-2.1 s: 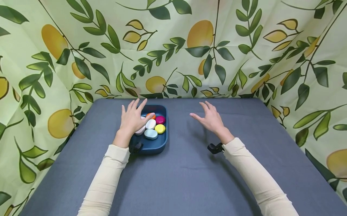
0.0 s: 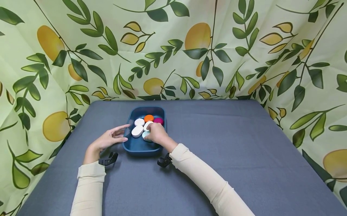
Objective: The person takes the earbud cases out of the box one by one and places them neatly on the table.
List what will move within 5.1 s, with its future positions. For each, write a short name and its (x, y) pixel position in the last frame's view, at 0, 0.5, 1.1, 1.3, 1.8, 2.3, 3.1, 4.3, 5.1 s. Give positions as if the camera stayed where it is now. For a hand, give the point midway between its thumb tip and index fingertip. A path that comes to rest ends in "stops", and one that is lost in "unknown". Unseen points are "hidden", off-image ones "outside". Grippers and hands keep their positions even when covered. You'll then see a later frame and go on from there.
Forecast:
mint oval earbud case: (146, 136) (146, 136) (147, 133) (147, 132) (159, 123) (177, 119) (179, 122) stops
right hand: (146, 135) (148, 139) (147, 134) (148, 132) (161, 123) (179, 120) (181, 122) (175, 118) (154, 128)

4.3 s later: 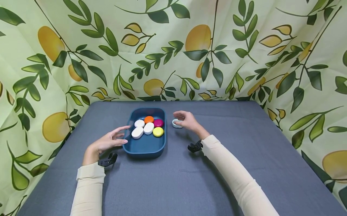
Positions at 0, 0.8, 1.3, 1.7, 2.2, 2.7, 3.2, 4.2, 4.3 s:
white oval earbud case: (149, 128) (149, 128) (149, 128) (148, 128) (147, 129) (146, 134) (144, 137) (154, 130) (160, 127)
right hand: (175, 119) (154, 129) (146, 131) (145, 129) (146, 131) (146, 133) (146, 137) (155, 132) (161, 129)

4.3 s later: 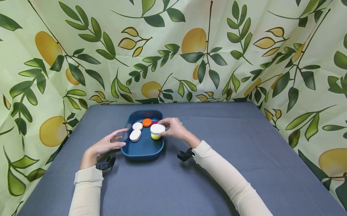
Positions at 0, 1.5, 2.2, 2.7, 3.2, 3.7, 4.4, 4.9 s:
white oval earbud case: (158, 128) (189, 125) stops
right hand: (159, 131) (192, 126) (190, 121) (172, 120) (152, 117) (137, 124) (135, 135) (136, 137)

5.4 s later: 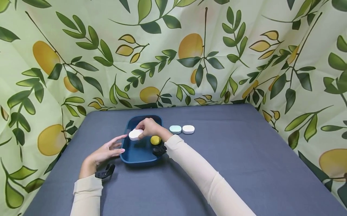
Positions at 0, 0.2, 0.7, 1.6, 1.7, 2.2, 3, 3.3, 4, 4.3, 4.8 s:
pale pink oval earbud case: (136, 134) (138, 133) (170, 128) (197, 124) (200, 124) (201, 129) stops
right hand: (137, 135) (140, 135) (172, 130) (201, 126) (203, 126) (204, 130) (205, 124) (202, 123) (172, 122) (157, 119) (143, 120)

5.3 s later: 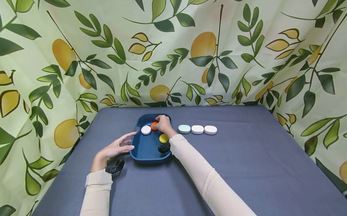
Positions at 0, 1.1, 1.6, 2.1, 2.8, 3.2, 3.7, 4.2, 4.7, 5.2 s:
orange round earbud case: (155, 126) (155, 127) (153, 122) (163, 125) (183, 136) (185, 140) stops
right hand: (155, 123) (156, 127) (153, 123) (164, 126) (184, 138) (187, 141) (187, 142) (187, 140) (178, 129) (161, 128)

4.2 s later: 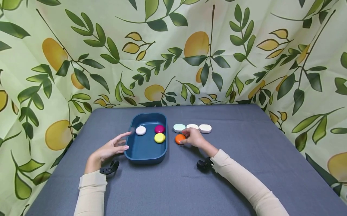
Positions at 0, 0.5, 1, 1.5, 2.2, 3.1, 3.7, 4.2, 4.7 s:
pale pink round earbud case: (140, 130) (140, 130) (140, 130) (140, 130) (141, 132) (140, 133) (140, 130) (140, 128) (148, 127)
right hand: (182, 139) (173, 128) (156, 127) (144, 126) (140, 129) (140, 133) (140, 131) (140, 129) (148, 128)

